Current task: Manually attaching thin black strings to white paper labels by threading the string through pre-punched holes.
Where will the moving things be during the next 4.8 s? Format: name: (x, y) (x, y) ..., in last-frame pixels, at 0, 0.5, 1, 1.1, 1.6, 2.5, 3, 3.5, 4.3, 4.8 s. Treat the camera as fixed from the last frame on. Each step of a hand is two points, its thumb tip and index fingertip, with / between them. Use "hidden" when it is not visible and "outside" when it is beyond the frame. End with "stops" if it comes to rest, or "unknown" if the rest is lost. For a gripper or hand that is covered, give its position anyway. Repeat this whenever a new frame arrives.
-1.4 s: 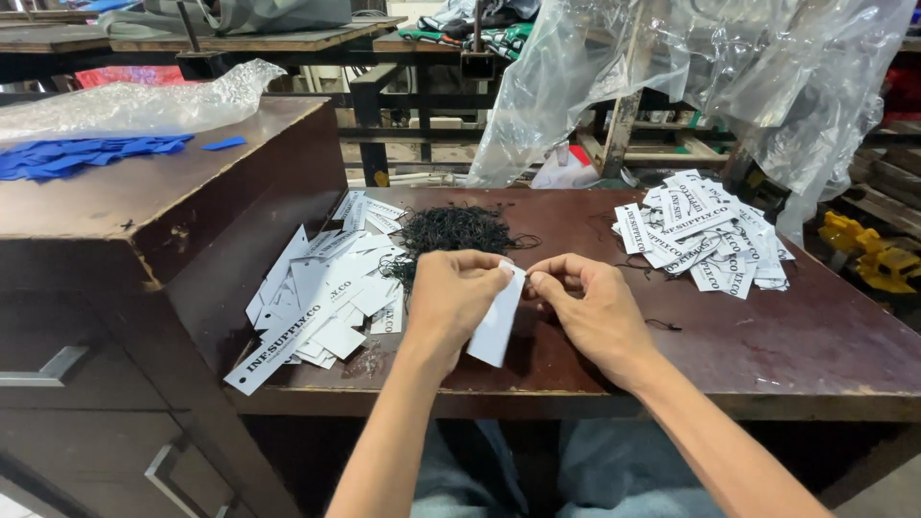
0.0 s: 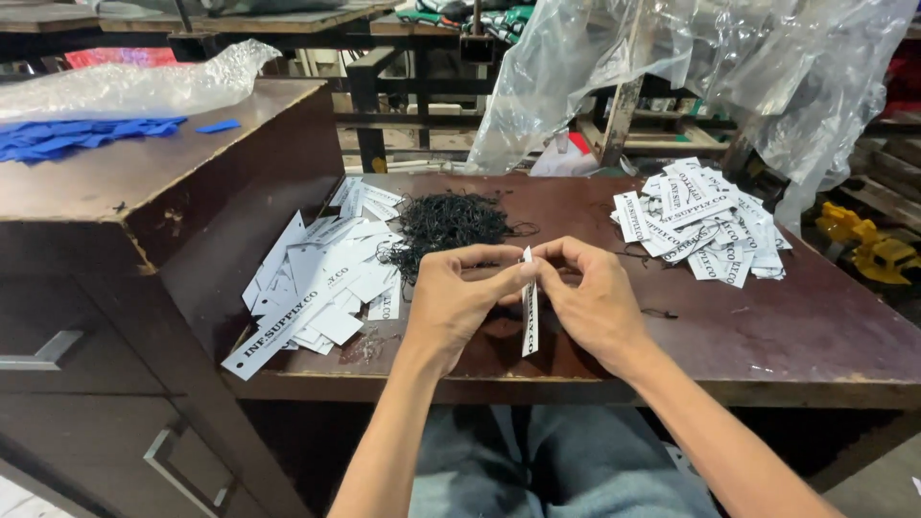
white printed paper label: (530, 302) (536, 305) (543, 309) (545, 309) (546, 314) (533, 299) (529, 267) (508, 252) (476, 244) (468, 234)
thin black string: hidden hidden hidden hidden hidden hidden (503, 261) (520, 223) (532, 239) (464, 264)
left hand: (538, 271)/(525, 251) (530, 272)/(524, 256) (519, 273)/(518, 261) (516, 274)/(517, 263) (524, 269)/(527, 257) (509, 267)/(509, 257) (500, 250)/(506, 247) (465, 235)/(472, 232) (429, 228)/(430, 228) (424, 218)/(425, 220)
right hand: (529, 258)/(523, 258) (524, 265)/(517, 265) (523, 275)/(510, 270) (525, 275)/(511, 269) (517, 273)/(515, 257) (508, 266)/(508, 259) (521, 242)/(519, 234) (553, 222)/(556, 211) (590, 254)/(592, 243) (597, 271)/(596, 256)

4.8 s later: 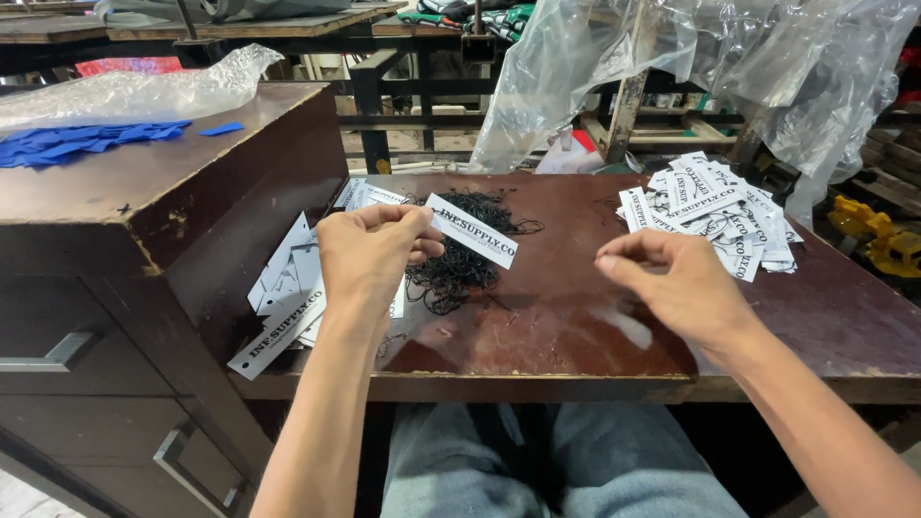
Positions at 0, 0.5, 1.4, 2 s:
white printed paper label: (471, 232) (514, 241) (698, 186) hidden
thin black string: (468, 262) (513, 300) hidden hidden
left hand: (427, 216)/(428, 218) (475, 219)/(469, 219) (444, 261)/(446, 254) (443, 268)/(450, 273)
right hand: (603, 267)/(601, 252) (546, 263)/(543, 259) (691, 190)/(699, 196) (637, 193)/(640, 189)

